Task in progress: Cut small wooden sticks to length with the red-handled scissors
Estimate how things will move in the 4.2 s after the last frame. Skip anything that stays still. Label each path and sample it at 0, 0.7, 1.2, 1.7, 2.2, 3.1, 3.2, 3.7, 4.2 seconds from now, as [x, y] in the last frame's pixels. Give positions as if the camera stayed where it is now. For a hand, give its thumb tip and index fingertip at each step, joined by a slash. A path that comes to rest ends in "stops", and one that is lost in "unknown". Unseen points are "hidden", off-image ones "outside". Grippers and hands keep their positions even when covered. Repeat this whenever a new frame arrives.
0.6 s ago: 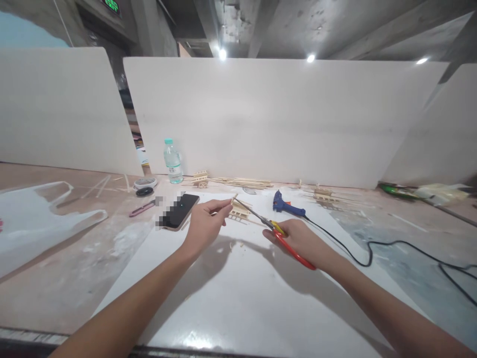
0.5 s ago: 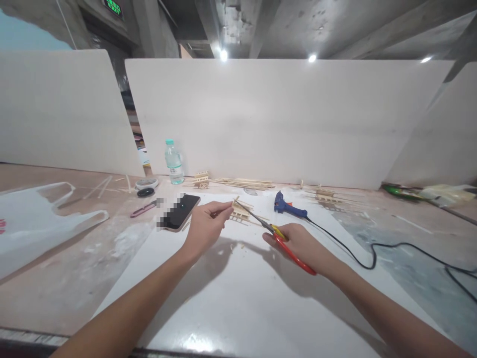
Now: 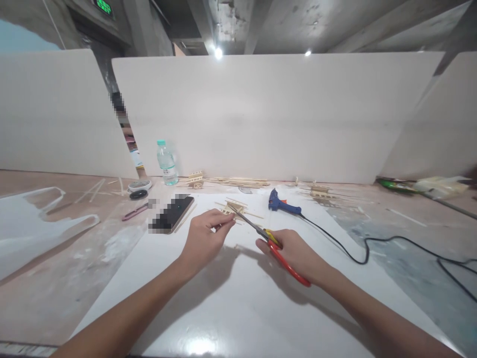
small wooden stick: [233, 218] [238, 222] [237, 223] [238, 225] [240, 227] [238, 230] [239, 230] [237, 227] [239, 234]
left hand: [234, 222]/[239, 220] [238, 225]/[241, 226] [239, 225]/[240, 225] [239, 229]/[244, 229] [241, 230]/[242, 231] [240, 233]/[240, 240] [241, 234]/[241, 239] [238, 231]/[240, 235] [242, 237]/[240, 245]
right hand: [259, 241]/[278, 255] [257, 249]/[273, 246] [256, 249]/[273, 245] [258, 241]/[275, 254] [275, 254]/[275, 260] [257, 247]/[278, 251] [265, 246]/[279, 253] [257, 248]/[277, 251] [258, 248]/[276, 253]

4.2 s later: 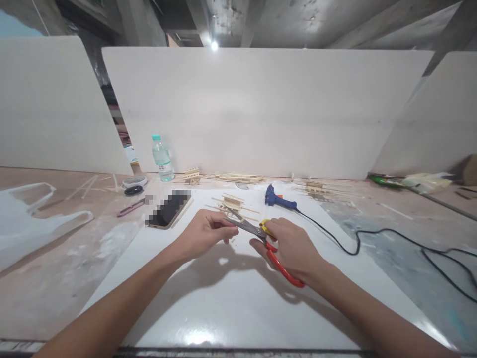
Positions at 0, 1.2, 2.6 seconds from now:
small wooden stick: [236, 227] [237, 228] [241, 242]
left hand: [239, 230]/[237, 238] [239, 231]/[237, 241] [238, 222]/[242, 214]
right hand: [254, 241]/[272, 245] [263, 239]/[273, 246] [259, 246]/[253, 224]

